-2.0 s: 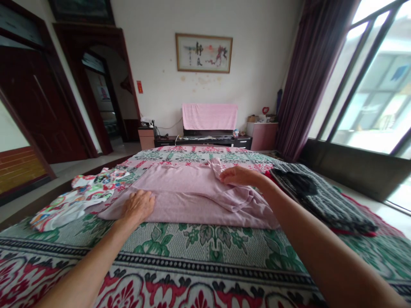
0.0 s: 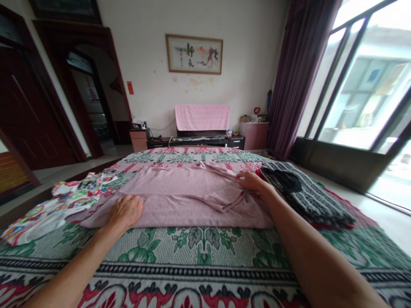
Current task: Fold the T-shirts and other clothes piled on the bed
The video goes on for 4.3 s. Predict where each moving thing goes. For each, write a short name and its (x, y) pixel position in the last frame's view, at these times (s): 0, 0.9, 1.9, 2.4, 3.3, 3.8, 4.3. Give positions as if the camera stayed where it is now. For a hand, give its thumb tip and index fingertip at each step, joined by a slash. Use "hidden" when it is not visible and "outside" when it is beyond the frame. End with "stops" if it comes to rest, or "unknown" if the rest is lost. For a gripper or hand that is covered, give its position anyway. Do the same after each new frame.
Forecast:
left hand: (141, 202)/(139, 202) (141, 201)/(139, 203) (147, 198)/(148, 190) (210, 189)/(208, 190) (205, 187)/(204, 181) (211, 191)/(206, 186) (212, 191)/(206, 183)
right hand: (240, 183)/(235, 181) (235, 170)/(232, 171) (236, 188)/(240, 192) (231, 187)/(230, 185) (233, 185)/(233, 186) (236, 186)/(238, 189) (239, 191)/(240, 194)

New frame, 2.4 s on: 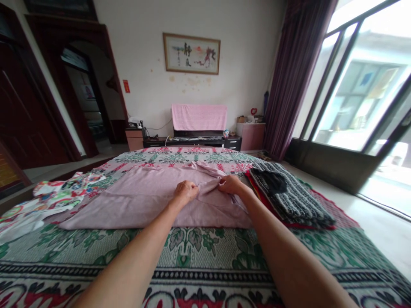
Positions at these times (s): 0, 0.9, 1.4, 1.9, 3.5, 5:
pink T-shirt: (170, 196) (167, 196) (165, 197) (169, 194) (162, 198) (166, 197)
left hand: (198, 189)/(197, 190) (193, 187)/(193, 181) (200, 192)/(196, 186) (200, 192)/(195, 184) (76, 214)/(80, 218) (69, 217)/(75, 217)
right hand: (220, 187)/(220, 186) (223, 186)/(223, 186) (225, 186)/(227, 190) (227, 192)/(228, 195) (226, 205)/(238, 210) unknown

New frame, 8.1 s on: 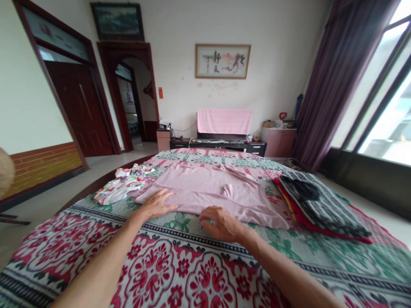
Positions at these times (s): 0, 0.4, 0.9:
left hand: (174, 204)/(172, 193) (166, 200)/(162, 192) (167, 200)/(162, 192)
right hand: (203, 225)/(197, 220) (191, 235)/(187, 221) (234, 212)/(230, 215)

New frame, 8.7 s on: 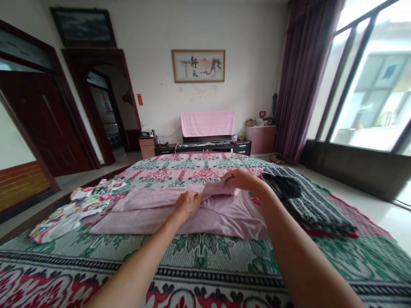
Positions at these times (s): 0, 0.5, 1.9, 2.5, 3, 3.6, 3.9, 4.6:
left hand: (202, 195)/(199, 204) (204, 191)/(207, 189) (197, 206)/(195, 213) (189, 204)/(189, 201) (188, 199)/(187, 204) (196, 205)/(199, 210) (196, 204)/(199, 207) (202, 210)/(204, 204)

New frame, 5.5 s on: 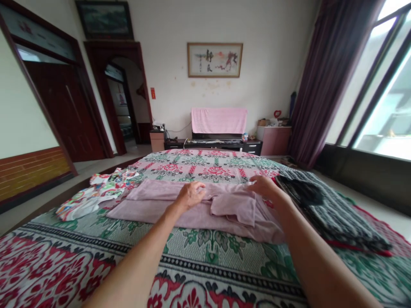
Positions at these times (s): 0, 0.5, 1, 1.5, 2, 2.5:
pink T-shirt: (196, 208) (192, 207) (189, 205) (207, 205) (201, 205) (199, 204)
left hand: (204, 193)/(207, 189) (134, 201)/(131, 199) (122, 207)/(114, 213) (119, 212)/(115, 213) (116, 210)/(118, 206) (121, 208)/(124, 207)
right hand: (247, 187)/(247, 184) (216, 198)/(222, 188) (219, 195)/(220, 183) (151, 192)/(145, 189) (140, 187)/(138, 188) (135, 185)/(137, 185)

